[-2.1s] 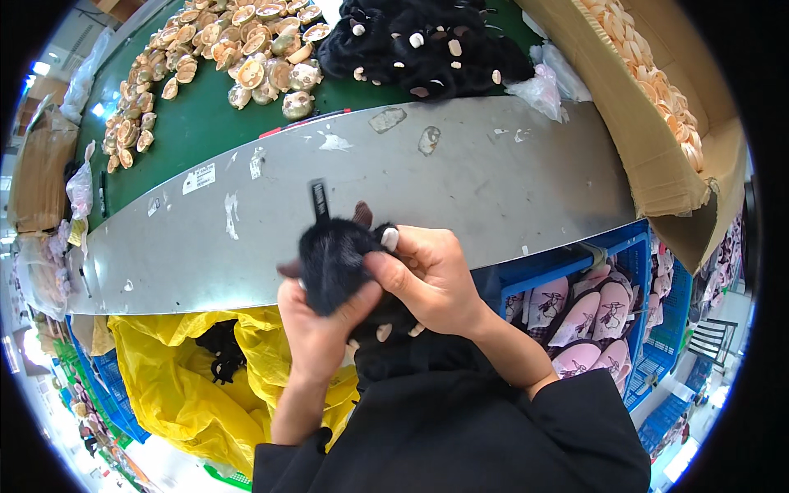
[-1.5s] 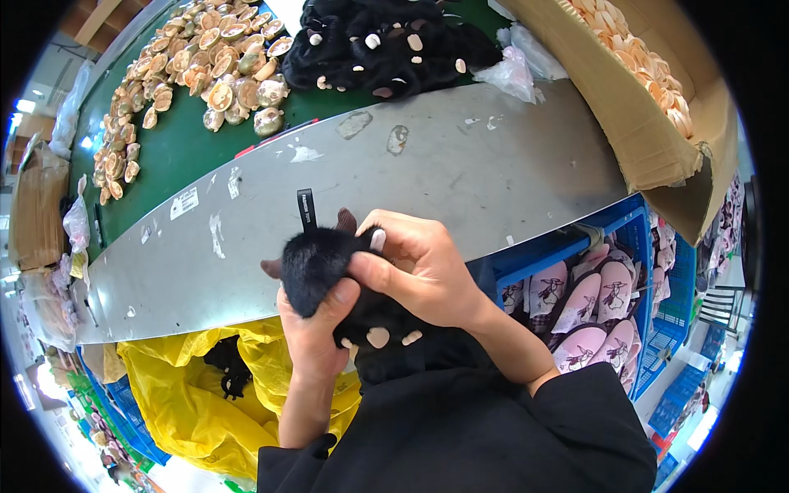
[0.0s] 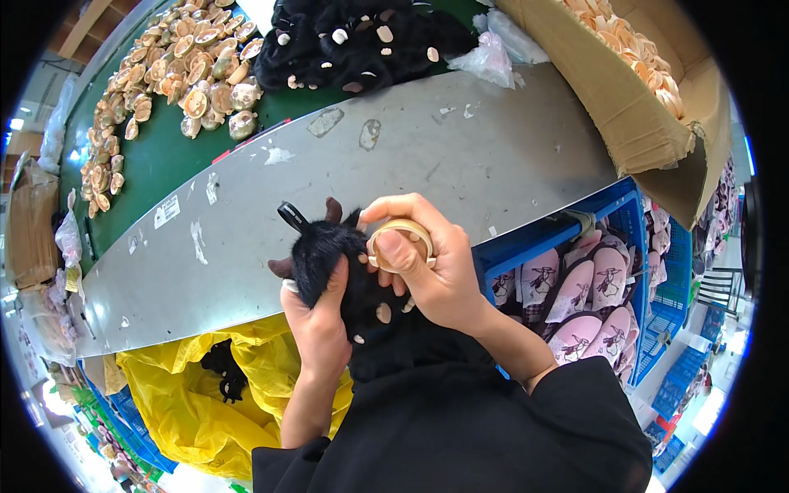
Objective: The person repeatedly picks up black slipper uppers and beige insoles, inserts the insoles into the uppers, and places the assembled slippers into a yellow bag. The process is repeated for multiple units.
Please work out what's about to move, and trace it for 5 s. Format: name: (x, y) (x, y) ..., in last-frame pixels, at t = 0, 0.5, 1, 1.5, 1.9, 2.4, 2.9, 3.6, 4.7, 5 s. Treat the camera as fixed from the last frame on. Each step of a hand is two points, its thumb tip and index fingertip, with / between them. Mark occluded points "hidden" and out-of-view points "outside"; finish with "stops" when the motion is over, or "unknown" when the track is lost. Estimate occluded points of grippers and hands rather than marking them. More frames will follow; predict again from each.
black plush toy cover with horns: (340, 274) (339, 270) (349, 283) (363, 290) (362, 299) (370, 295) (361, 268) (351, 255) (365, 280) (351, 275)
gold plastic face shell: (401, 246) (382, 253) (396, 264) (396, 247) (385, 251) (399, 243) (402, 259) (400, 227) (404, 264) (388, 262)
left hand: (340, 257)/(344, 245) (357, 281)/(353, 261) (362, 284)/(365, 267) (336, 277)/(364, 253) (326, 278)/(353, 246) (349, 299)/(371, 264) (355, 260)/(358, 239) (350, 258)/(351, 250) (385, 302)/(373, 273) (369, 290)/(354, 278)
right hand: (381, 237)/(368, 226) (359, 250)/(370, 219) (369, 285)/(383, 247) (375, 254)/(386, 246) (365, 255)/(368, 244) (375, 248)/(379, 239) (376, 270)/(387, 231) (371, 235)/(387, 192) (408, 252)/(401, 239) (375, 284)/(406, 254)

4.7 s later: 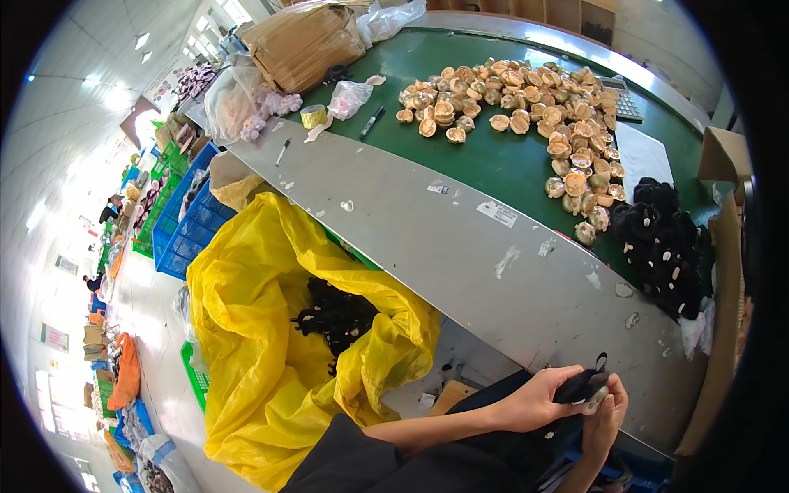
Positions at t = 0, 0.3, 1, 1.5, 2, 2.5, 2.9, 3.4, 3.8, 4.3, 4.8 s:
black plush toy cover with horns: (577, 388) (582, 380) (578, 387) (574, 403) (581, 404) (596, 379) (593, 372) (583, 374) (575, 372) (571, 377) (559, 379)
gold plastic face shell: (595, 398) (601, 390) (590, 405) (573, 424) hidden hidden hidden hidden hidden hidden hidden
beige slotted plastic backing: hidden hidden hidden hidden hidden hidden hidden hidden hidden (615, 389) (591, 394)
left hand: (585, 407)/(589, 389) (588, 395)/(582, 383) (578, 403)/(591, 382) (572, 412)/(582, 401) (570, 403)/(574, 393) (595, 399)/(603, 349) (580, 389)/(599, 343) (568, 377)/(583, 343) (565, 377)/(579, 343) (570, 396)/(575, 365) (570, 391)/(573, 362)
right hand: (612, 393)/(601, 385) (597, 395)/(602, 394) (602, 414)/(583, 377) (569, 436)/(577, 399) (577, 407)/(593, 415) (588, 401)/(601, 391) (686, 379)/(690, 365) (730, 318)/(735, 313) unknown

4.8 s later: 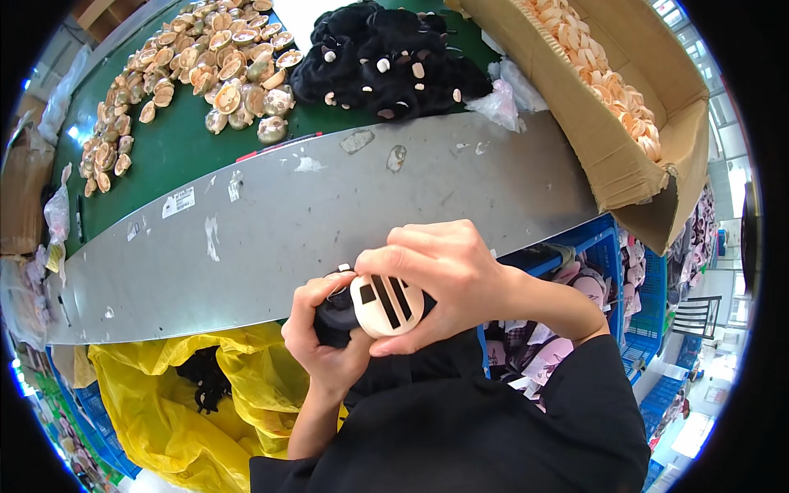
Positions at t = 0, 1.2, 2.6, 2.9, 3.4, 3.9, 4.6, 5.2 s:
black plush toy cover with horns: (341, 311) (336, 316) (341, 320) (347, 307) (353, 310) (335, 274) (356, 256) (341, 263)
gold plastic face shell: hidden hidden hidden hidden hidden (366, 280) (386, 256) hidden
beige slotted plastic backing: (387, 304) (359, 296) (368, 302) (374, 312) (380, 310) (361, 277) hidden hidden
left hand: (371, 307)/(340, 279) (373, 295)/(344, 280) (388, 306)/(354, 281) (384, 295)/(344, 274) (369, 302)/(338, 279) (338, 287)/(321, 275) (364, 283)/(355, 287) (336, 294)/(327, 302)
right hand: (374, 334)/(367, 266) (370, 254)/(347, 242) (372, 261)/(361, 253) (354, 274)/(361, 273) (357, 251)/(376, 283) (360, 260)/(373, 251) (359, 258)/(384, 239) (351, 257)/(352, 214)

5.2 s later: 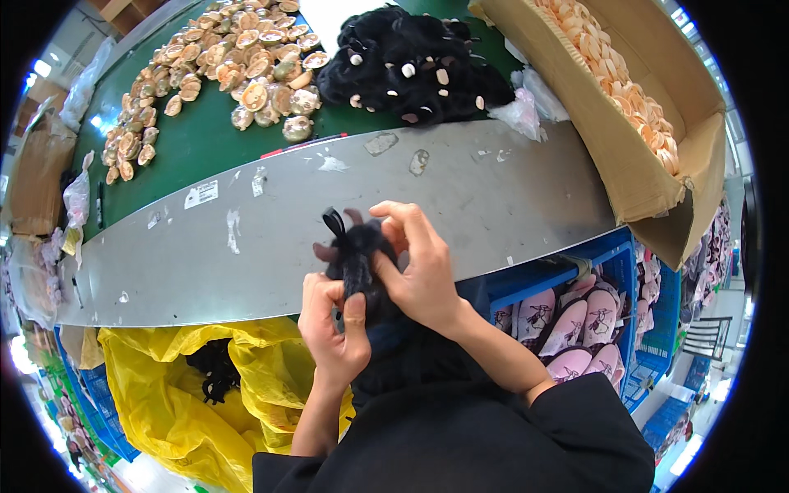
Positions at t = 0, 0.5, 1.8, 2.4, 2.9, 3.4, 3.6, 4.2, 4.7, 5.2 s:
black plush toy cover with horns: (362, 261) (180, 421) hidden hidden hidden hidden hidden hidden hidden hidden
gold plastic face shell: (242, 118) (242, 118) (235, 127) (449, 201) (500, 234) (512, 219) (476, 233) (451, 266) hidden hidden
black plush toy cover with horns: (346, 76) (346, 76) (346, 76) (346, 76) (362, 73) (386, 149) (414, 236) (399, 280) (390, 300) (401, 339)
left hand: (355, 291)/(346, 299) (167, 443)/(177, 441) (241, 135)/(223, 128) (432, 232)/(442, 181) (340, 76)/(336, 55) (369, 138)/(363, 122) (393, 230)/(382, 205) (394, 287)/(368, 275) (377, 279)/(366, 281) (398, 348)/(381, 331)
right hand: (372, 257)/(377, 214) (400, 235)/(397, 230) (464, 233)/(461, 238) (442, 204)/(426, 178) (496, 219)/(482, 213) (495, 208)/(480, 197) (444, 231)/(435, 216) (416, 264)/(413, 258) (404, 313)/(414, 297) (415, 318)/(421, 299)

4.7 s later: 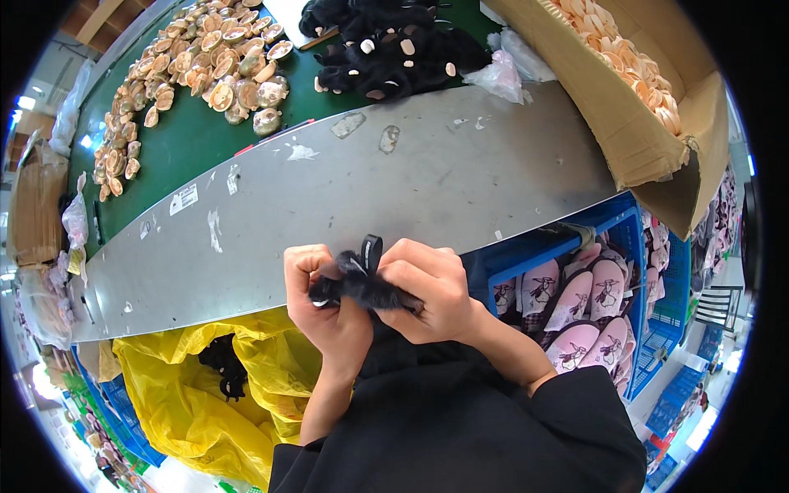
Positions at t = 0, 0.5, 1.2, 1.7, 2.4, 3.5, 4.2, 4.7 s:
gold plastic face shell: hidden hidden (424, 276) (414, 271) hidden (413, 267) (406, 273) (410, 274)
black plush toy cover with horns: (362, 288) (374, 329) (370, 310) (373, 326) (373, 329) (348, 309) (353, 317) (357, 319)
left hand: (347, 268)/(333, 271) (368, 339)/(350, 322) (361, 310)/(353, 263) (332, 308)/(322, 260) (294, 300)/(335, 266) (349, 310)/(316, 250) (312, 311)/(331, 271) (309, 323)/(338, 272)
right hand: (377, 301)/(384, 284) (390, 305)/(386, 288) (376, 286)/(373, 274) (366, 283)/(384, 293) (349, 286)/(377, 289) (368, 276)/(384, 280) (367, 281)/(379, 295) (372, 285)/(378, 296)

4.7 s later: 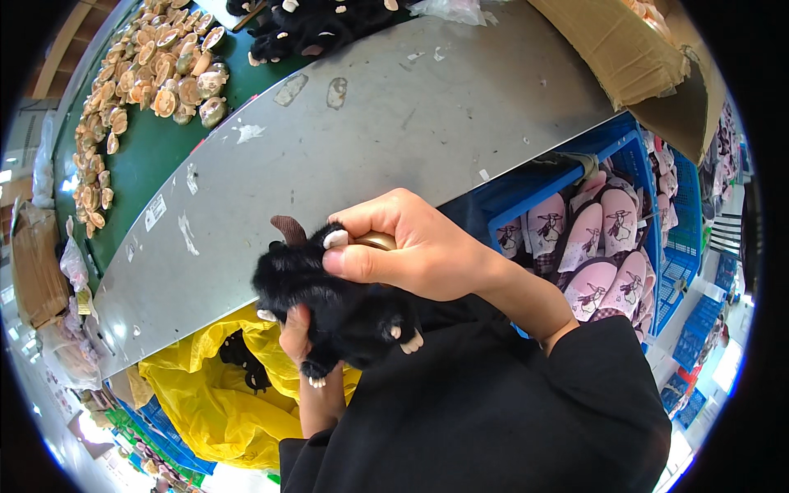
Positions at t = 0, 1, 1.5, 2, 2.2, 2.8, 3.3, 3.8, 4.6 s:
gold plastic face shell: (374, 243) (383, 237) (388, 233) (389, 242) (380, 246) hidden hidden (265, 275) (296, 305)
black plush toy cover with horns: (333, 299) (339, 300) (362, 292) (374, 299) (379, 302) (335, 294) (312, 297) (301, 344) (283, 333)
left hand: (284, 313)/(309, 251) (342, 316)/(324, 277) (370, 313)/(365, 303) (380, 328)/(365, 328) (376, 334)/(368, 329) (364, 324)/(355, 319) (327, 322)/(324, 315) (252, 335)/(278, 298) (233, 337)/(243, 275)
right hand: (328, 265)/(342, 274) (342, 252)/(364, 254) (351, 247)/(374, 245) (351, 252)/(366, 253) (342, 261)/(358, 260) (307, 271)/(321, 267) (288, 282)/(303, 276) (235, 257)/(245, 263) (277, 319)/(266, 282)

